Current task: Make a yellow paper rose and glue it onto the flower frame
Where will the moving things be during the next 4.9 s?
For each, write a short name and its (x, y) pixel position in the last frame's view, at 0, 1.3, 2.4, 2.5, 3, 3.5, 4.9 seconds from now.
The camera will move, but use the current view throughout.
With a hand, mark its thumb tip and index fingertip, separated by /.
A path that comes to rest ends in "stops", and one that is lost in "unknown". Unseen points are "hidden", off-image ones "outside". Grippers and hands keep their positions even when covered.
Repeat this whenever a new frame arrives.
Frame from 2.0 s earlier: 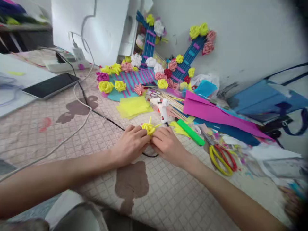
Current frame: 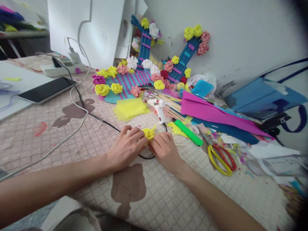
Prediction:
yellow paper rose: (149, 133) (148, 134) (143, 133) stops
white hot glue gun: (158, 108) (158, 108) (158, 108) (158, 107) (177, 130) (166, 157) (164, 153)
wooden skewer: (167, 144) (171, 151) hidden hidden (167, 136) stops
left hand: (146, 145)/(144, 145) (141, 139)/(141, 141) (135, 137)/(137, 139) (135, 137)/(137, 140) (133, 136)/(137, 139) (133, 139)/(137, 143) (137, 137)/(137, 139)
right hand: (152, 144)/(151, 148) (185, 158)/(182, 156) (163, 120)/(165, 115) (156, 116)/(159, 112) (170, 140)/(171, 145) (164, 165)/(170, 170) (163, 162)/(167, 166)

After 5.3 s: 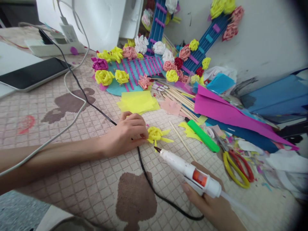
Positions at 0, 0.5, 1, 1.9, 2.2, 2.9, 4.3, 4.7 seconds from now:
yellow paper rose: (154, 135) (155, 132) (157, 130) (156, 121) (154, 118) (155, 120) (147, 109) (148, 111)
white hot glue gun: (189, 173) (192, 177) (190, 177) (190, 174) (190, 169) (180, 154) (172, 159) (176, 156)
left hand: (149, 140)/(146, 140) (150, 137)/(147, 136) (152, 135)/(155, 120) (152, 128)/(162, 110) (149, 124)/(160, 104) (149, 127)/(163, 108) (146, 117)/(149, 94) (147, 120)/(151, 97)
right hand: (184, 182)/(191, 190) (187, 184)/(194, 196) (187, 186)/(190, 192) (186, 185)/(192, 192) (186, 177)/(189, 181) (177, 162)/(180, 164) (172, 169)/(175, 172) (174, 165)/(174, 162)

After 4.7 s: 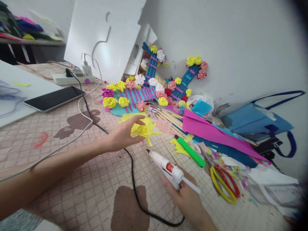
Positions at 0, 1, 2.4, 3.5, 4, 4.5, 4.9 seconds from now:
yellow paper rose: (144, 130) (140, 124) (155, 161) (166, 164) (161, 154) (164, 162) (166, 164)
white hot glue gun: (166, 167) (175, 146) (163, 122) stops
left hand: (143, 136)/(146, 119) (138, 129)/(141, 110) (151, 169)/(161, 144) (161, 169)/(173, 150) (157, 159)/(167, 138) (160, 167)/(170, 146) (159, 170)/(173, 153)
right hand: (165, 177)/(166, 175) (171, 152)/(171, 151) (167, 169)/(171, 148) (168, 175)/(170, 151) (181, 163)/(184, 147) (167, 176)/(172, 151) (167, 176)/(170, 150)

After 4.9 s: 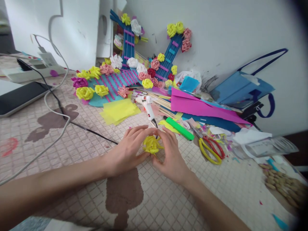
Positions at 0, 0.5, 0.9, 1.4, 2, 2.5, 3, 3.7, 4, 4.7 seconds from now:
yellow paper rose: (152, 145) (151, 145) (151, 145) (151, 145) (153, 143) (154, 143) (154, 142) (150, 144) (144, 135) (142, 134)
left hand: (147, 151)/(157, 133) (147, 151)/(156, 132) (147, 150)/(155, 131) (148, 150)/(155, 132) (143, 141)/(147, 139) (149, 152)/(148, 139) (148, 152)/(150, 136) (148, 152)/(151, 131) (141, 141)/(145, 121) (139, 140)/(144, 125)
right hand: (155, 155)/(154, 131) (155, 154)/(154, 132) (155, 154)/(152, 133) (153, 152)/(152, 133) (155, 150)/(156, 131) (155, 151)/(155, 131) (155, 150)/(156, 131) (151, 157)/(152, 134) (165, 141)/(165, 128) (174, 138)/(173, 140)

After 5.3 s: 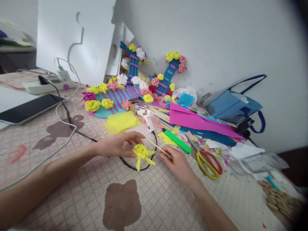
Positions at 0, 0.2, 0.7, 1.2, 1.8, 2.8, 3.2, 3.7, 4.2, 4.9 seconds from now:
yellow paper rose: (141, 151) (138, 148) (136, 149) (139, 148) (146, 169) (145, 171) (145, 171) (148, 169) stops
wooden skewer: (160, 149) (157, 149) (156, 127) (161, 135) (169, 147) (163, 166) (160, 177) (162, 184) (166, 184) (171, 186)
left hand: (137, 156)/(146, 139) (135, 153)/(143, 137) (133, 155)/(142, 139) (136, 155)/(143, 138) (141, 175)/(153, 159) (137, 158)/(150, 151) (145, 181)/(146, 171) (137, 180)/(149, 179) (145, 189)/(151, 183) (147, 189)/(148, 190)
right hand: (162, 155)/(161, 157) (160, 155)/(158, 158) (151, 129)/(154, 124) (155, 127)/(155, 122) (174, 153)/(169, 151) (169, 169)/(164, 166) (165, 178)/(162, 176) (166, 184)/(163, 183) (169, 187)/(165, 184) (165, 190)/(163, 188)

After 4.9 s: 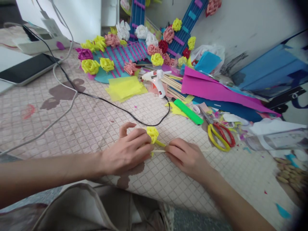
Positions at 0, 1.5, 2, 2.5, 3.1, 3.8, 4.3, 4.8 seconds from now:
wooden skewer: (174, 151) (175, 153) (175, 153) (176, 153) (176, 153) (177, 158) stops
right hand: (168, 153)/(166, 152) (165, 154)/(164, 153) (167, 154)/(164, 153) (166, 154)/(164, 152) (167, 153)/(165, 151) (156, 155)/(155, 156) (155, 155)/(153, 157) (156, 156)/(151, 156)

